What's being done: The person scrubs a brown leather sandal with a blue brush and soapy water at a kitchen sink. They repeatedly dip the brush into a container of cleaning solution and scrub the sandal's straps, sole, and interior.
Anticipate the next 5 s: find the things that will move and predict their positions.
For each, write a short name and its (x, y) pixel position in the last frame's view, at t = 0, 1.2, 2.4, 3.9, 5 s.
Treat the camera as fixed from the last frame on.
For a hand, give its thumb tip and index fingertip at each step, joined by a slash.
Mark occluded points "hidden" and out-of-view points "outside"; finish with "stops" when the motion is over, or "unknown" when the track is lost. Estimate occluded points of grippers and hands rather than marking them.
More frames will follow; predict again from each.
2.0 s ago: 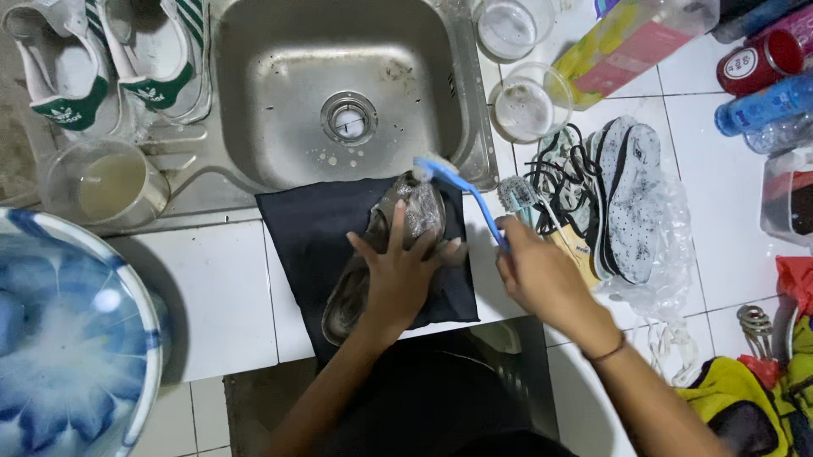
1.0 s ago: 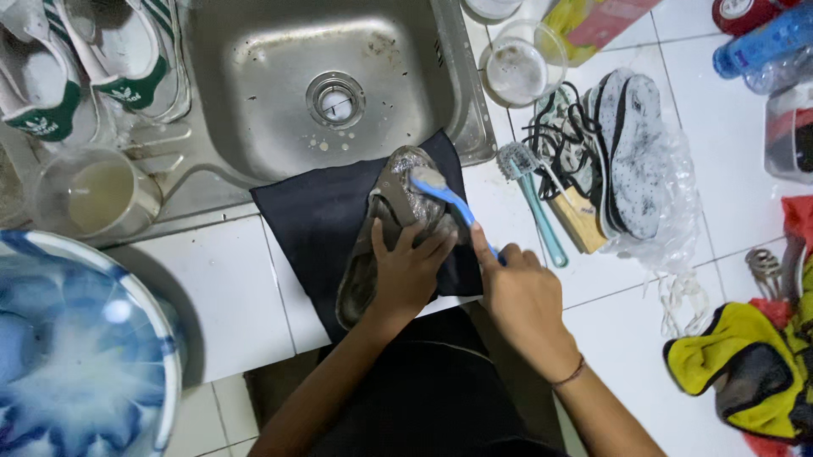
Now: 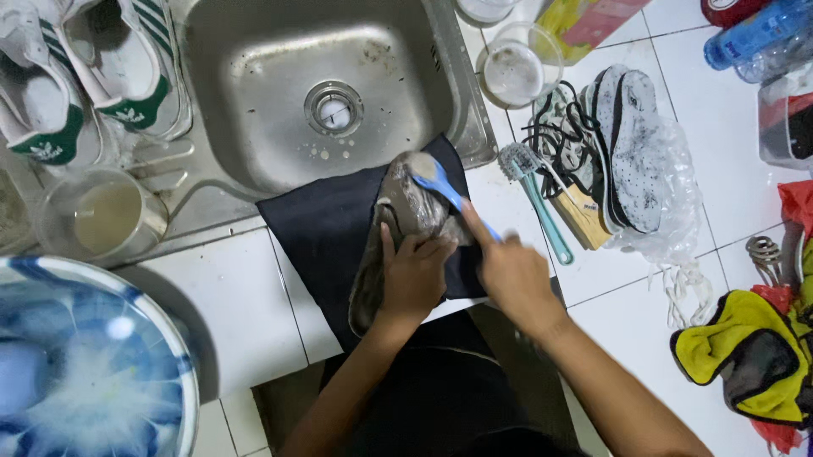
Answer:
blue long-handled brush: (467, 211) (479, 170) (451, 217) (441, 195) (445, 228)
left hand: (441, 251)/(453, 248) (438, 255)/(452, 244) (436, 242)/(438, 239) (358, 211)/(349, 219) (370, 212)/(360, 223)
right hand: (490, 260)/(466, 204) (524, 207)/(482, 175) (479, 257)/(457, 215) (454, 233)/(447, 190) (472, 270)/(447, 221)

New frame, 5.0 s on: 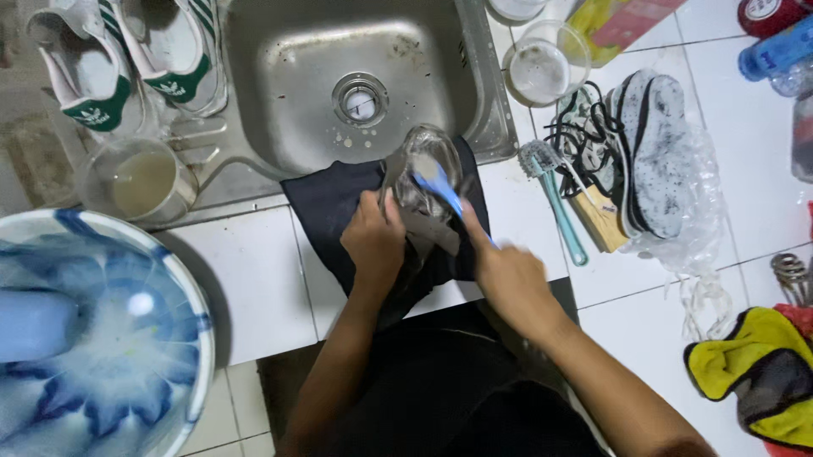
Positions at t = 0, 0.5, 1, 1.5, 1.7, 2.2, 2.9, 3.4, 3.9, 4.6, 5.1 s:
blue long-handled brush: (462, 213) (447, 231) (487, 254) (476, 189) (499, 157) (482, 158) (502, 129) (477, 80) (430, 170) (417, 191) (430, 177)
brown leather sandal: (412, 209) (414, 208) (421, 212) (417, 209) (412, 212) (416, 208) (425, 214) (418, 206) (415, 216) (408, 226) (406, 224)
left hand: (390, 194)/(379, 205) (382, 189)/(377, 198) (392, 192)/(389, 202) (386, 185)/(379, 199) (387, 179)/(381, 192) (367, 183)/(379, 193) (370, 183)/(387, 197) (368, 184)/(378, 210) (358, 183)/(374, 200) (364, 181)/(361, 185) (355, 185)/(359, 189)
right hand: (486, 256)/(464, 207) (470, 276)/(454, 230) (529, 304)/(496, 248) (488, 239)/(475, 198) (512, 180)/(503, 197) (486, 172)/(485, 171) (499, 144)/(519, 150) (473, 97)/(487, 79) (427, 196)/(434, 182) (419, 203)/(435, 191) (432, 183)/(448, 175)

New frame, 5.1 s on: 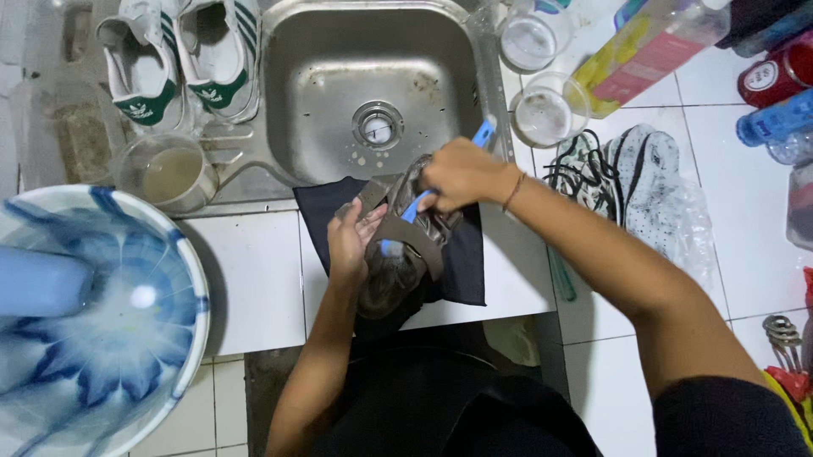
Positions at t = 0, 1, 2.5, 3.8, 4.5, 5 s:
blue long-handled brush: (429, 197) (467, 172) (412, 238) (440, 210) (470, 153) (419, 218)
left hand: (360, 197)/(365, 202) (404, 319)/(360, 266) (401, 320)/(356, 270) (400, 311)/(352, 273) (401, 308)/(353, 274) (400, 316)/(353, 270)
right hand: (430, 202)/(447, 197) (494, 154)/(488, 152) (435, 143)/(442, 182) (488, 115)/(489, 148) (493, 58)/(506, 79) (434, 130)/(452, 148)

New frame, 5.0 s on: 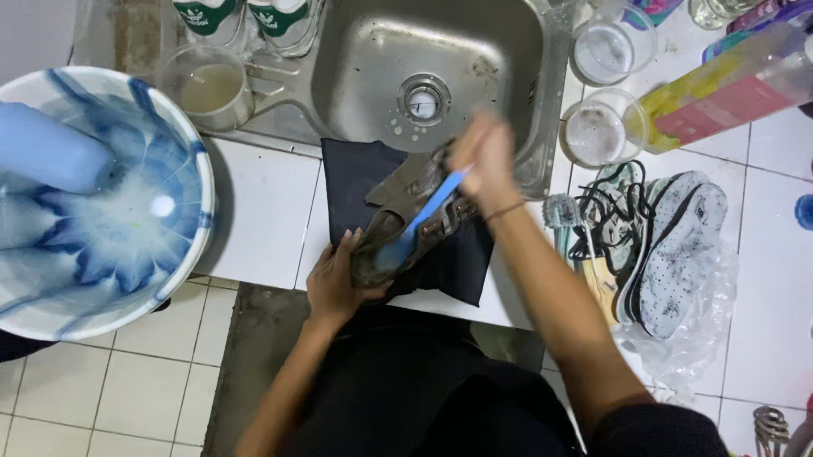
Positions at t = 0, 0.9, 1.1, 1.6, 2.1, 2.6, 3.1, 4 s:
blue long-handled brush: (436, 201) (426, 190) (500, 127) (517, 203) (476, 233) (464, 240) (445, 234) (401, 251)
brown leather sandal: (409, 216) (411, 214) (417, 209) (402, 217) (389, 231) (389, 231) (390, 233) (394, 223)
left hand: (389, 291)/(356, 233) (393, 287)/(357, 232) (395, 291)/(357, 233) (375, 304)/(345, 246) (438, 318)/(436, 291) (472, 311)/(468, 305) (381, 228)/(401, 209) (383, 223)/(363, 228)
right hand: (476, 117)/(489, 139) (459, 97)/(470, 132) (584, 36)/(578, 74) (616, 225)/(575, 230) (493, 245)/(485, 244) (455, 274)/(461, 251) (447, 279)/(447, 245) (404, 275)/(409, 262)

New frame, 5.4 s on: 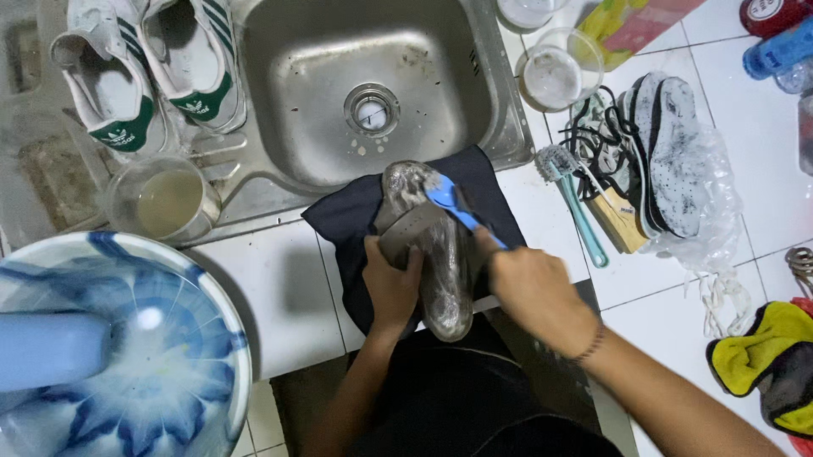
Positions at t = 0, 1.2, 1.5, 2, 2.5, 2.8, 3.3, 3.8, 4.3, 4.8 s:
blue long-handled brush: (475, 226) (453, 117) (447, 114) (450, 119) (431, 153) (436, 159) (422, 235) (459, 143) (522, 55) (612, 87)
brown leather sandal: (428, 248) (439, 246) (442, 240) (442, 242) (445, 247) (443, 252) (434, 251) (441, 252) stops
left hand: (409, 246)/(389, 244) (419, 244)/(396, 240) (418, 244)/(397, 239) (388, 227)/(383, 220) (388, 226)/(396, 239) (388, 226)/(387, 224) (392, 229)/(388, 221) (394, 230)/(388, 225) (397, 240)/(386, 252) (373, 237)/(375, 234)
right hand: (499, 270)/(486, 256) (446, 134)/(494, 102) (460, 121)/(474, 112) (455, 132)/(471, 119) (438, 171)/(453, 158) (439, 177)/(454, 166) (442, 243)/(443, 238) (453, 170)/(464, 155) (506, 78)/(531, 62) (594, 82)/(592, 79)

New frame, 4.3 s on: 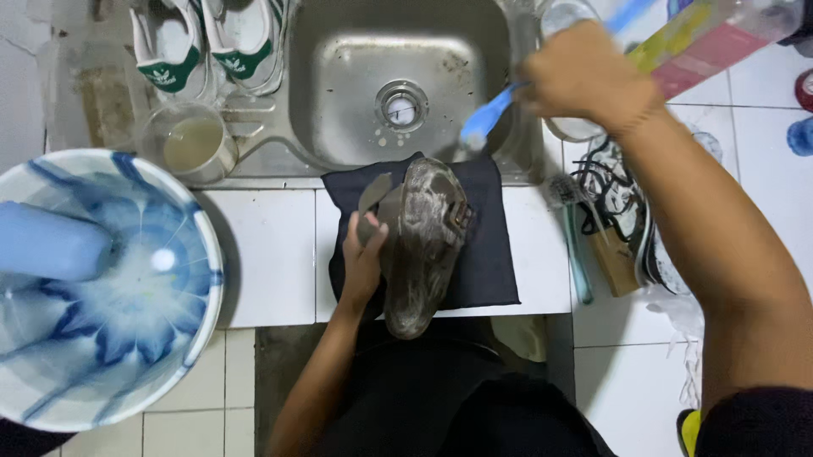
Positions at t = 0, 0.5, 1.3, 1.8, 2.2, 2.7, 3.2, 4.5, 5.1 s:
blue long-handled brush: (540, 76) (633, 128) (679, 119) (626, 125) (621, 28) (615, 48) (509, 196) (441, 259) (417, 217)
brown leather sandal: (419, 244) (421, 251) (420, 252) (422, 249) (419, 247) (420, 246) (424, 245) (413, 233) (411, 228)
left hand: (385, 226)/(373, 235) (366, 220)/(370, 219) (352, 221)/(370, 226) (351, 220)/(368, 231) (349, 237)/(368, 241) (392, 241)/(372, 247) (388, 221)/(384, 215) (368, 227)/(384, 241) (370, 218)/(389, 240)
right hand: (520, 95)/(548, 85) (614, 119)/(615, 117) (641, 117)/(647, 101) (616, 144)/(618, 84) (625, 37)/(621, 32) (612, 37)/(610, 51) (531, 235)/(524, 215) (443, 306)/(444, 269) (411, 237)/(417, 232)

